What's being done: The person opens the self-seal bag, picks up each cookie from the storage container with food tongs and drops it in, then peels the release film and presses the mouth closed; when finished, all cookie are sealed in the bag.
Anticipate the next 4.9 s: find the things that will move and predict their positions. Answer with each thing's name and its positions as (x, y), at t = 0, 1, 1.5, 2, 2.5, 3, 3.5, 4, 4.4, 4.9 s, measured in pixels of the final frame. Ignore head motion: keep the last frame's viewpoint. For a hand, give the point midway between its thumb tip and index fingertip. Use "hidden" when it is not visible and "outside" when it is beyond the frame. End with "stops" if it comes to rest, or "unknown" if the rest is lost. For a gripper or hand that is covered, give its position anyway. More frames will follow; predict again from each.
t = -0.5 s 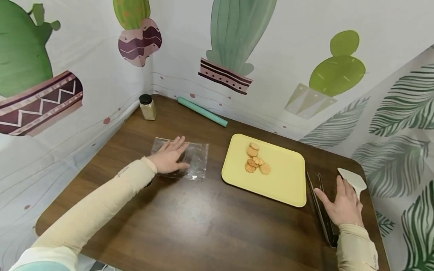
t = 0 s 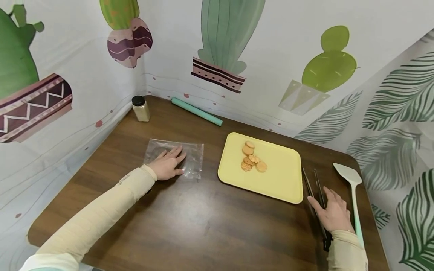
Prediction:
clear self-seal plastic bag: (176, 160) (176, 159) (177, 159) (177, 159) (177, 155) (181, 153) (182, 154) (181, 154) (182, 154) (188, 152)
metal food tongs: (319, 206) (314, 198) (313, 198) (314, 197) (316, 198) (316, 197) (321, 194) (318, 184) (305, 176) (291, 177)
left hand: (186, 162) (183, 162) (184, 164) (183, 164) (184, 160) (185, 155) (186, 155) (187, 155) (187, 154) (192, 152)
right hand: (320, 192) (314, 190) (317, 192) (317, 192) (320, 197) (321, 200) (326, 198) (324, 187) (310, 184) (298, 185)

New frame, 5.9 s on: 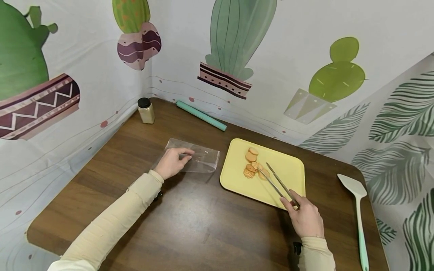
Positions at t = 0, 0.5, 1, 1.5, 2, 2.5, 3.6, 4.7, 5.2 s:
metal food tongs: (280, 187) (276, 186) (276, 185) (277, 185) (277, 186) (278, 188) (247, 181) (222, 175) (216, 172)
flower-shaped cookie: (257, 166) (257, 166) (257, 166) (259, 167) (260, 169) (261, 170) (228, 164) (201, 164) (197, 163)
right hand: (287, 193) (284, 191) (282, 191) (283, 191) (284, 193) (286, 194) (256, 190) (228, 180) (222, 178)

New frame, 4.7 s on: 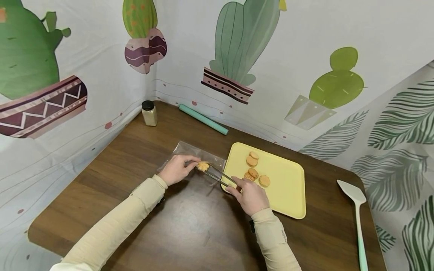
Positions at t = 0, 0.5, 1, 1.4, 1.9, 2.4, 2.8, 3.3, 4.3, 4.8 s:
metal food tongs: (223, 178) (217, 175) (214, 175) (214, 174) (213, 176) (215, 177) (216, 177) (222, 181) (262, 195) (282, 198)
right hand: (229, 183) (223, 181) (220, 180) (220, 181) (220, 182) (221, 183) (222, 184) (227, 185) (269, 203) (288, 205)

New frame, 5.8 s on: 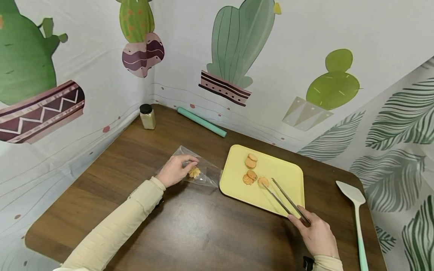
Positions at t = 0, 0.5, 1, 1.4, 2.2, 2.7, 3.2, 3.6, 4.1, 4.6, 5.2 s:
metal food tongs: (286, 202) (287, 202) (290, 204) (292, 205) (286, 205) (285, 204) (285, 203) (286, 200) (276, 194) (251, 190) (237, 190)
round golden cookie: (263, 182) (263, 182) (263, 182) (263, 182) (266, 184) (265, 183) (266, 183) (267, 180) (255, 174) (229, 172) (213, 175)
right hand: (295, 211) (296, 211) (299, 212) (300, 213) (294, 212) (293, 212) (293, 211) (293, 209) (283, 203) (259, 199) (244, 196)

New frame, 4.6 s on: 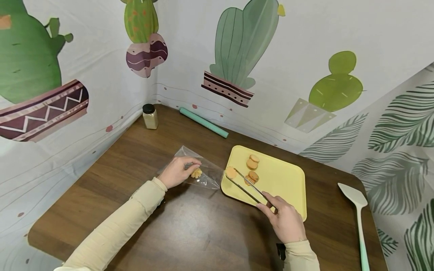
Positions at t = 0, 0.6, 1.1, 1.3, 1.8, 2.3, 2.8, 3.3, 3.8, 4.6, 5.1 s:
metal food tongs: (253, 191) (238, 190) (231, 188) (227, 186) (221, 185) (221, 184) (229, 187) (235, 188) (242, 188) (271, 187) (274, 190)
round golden cookie: (231, 172) (215, 175) (207, 174) (204, 172) (196, 173) (196, 174) (195, 179) stops
right hand: (260, 200) (246, 197) (237, 194) (234, 191) (227, 189) (228, 189) (236, 191) (241, 192) (252, 195) (279, 195) (281, 197)

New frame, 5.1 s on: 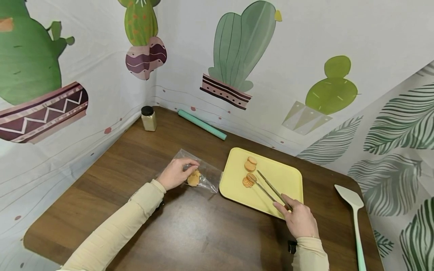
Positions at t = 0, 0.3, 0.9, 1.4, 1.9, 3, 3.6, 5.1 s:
metal food tongs: (272, 191) (272, 192) (270, 193) (270, 192) (271, 191) (260, 190) (243, 194) (216, 187)
round golden cookie: (252, 178) (252, 178) (251, 177) (251, 177) (252, 174) (238, 170) (219, 179) (196, 174)
right hand: (279, 198) (279, 198) (277, 199) (276, 198) (277, 197) (267, 197) (251, 201) (223, 190)

